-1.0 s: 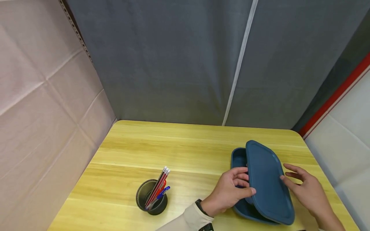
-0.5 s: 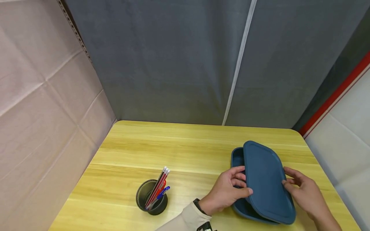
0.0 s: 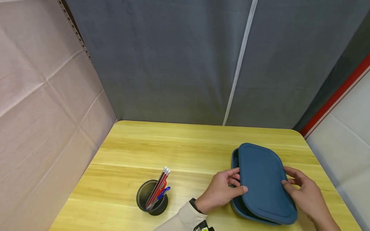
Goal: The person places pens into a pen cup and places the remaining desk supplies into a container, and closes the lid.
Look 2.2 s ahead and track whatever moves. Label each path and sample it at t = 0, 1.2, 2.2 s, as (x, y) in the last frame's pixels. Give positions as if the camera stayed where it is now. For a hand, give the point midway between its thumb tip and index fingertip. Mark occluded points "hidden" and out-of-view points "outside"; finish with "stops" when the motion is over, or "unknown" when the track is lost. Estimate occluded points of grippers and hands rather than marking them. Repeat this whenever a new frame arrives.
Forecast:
left hand: (245, 180) (237, 182) (237, 185)
right hand: (284, 174) (276, 177) (277, 180)

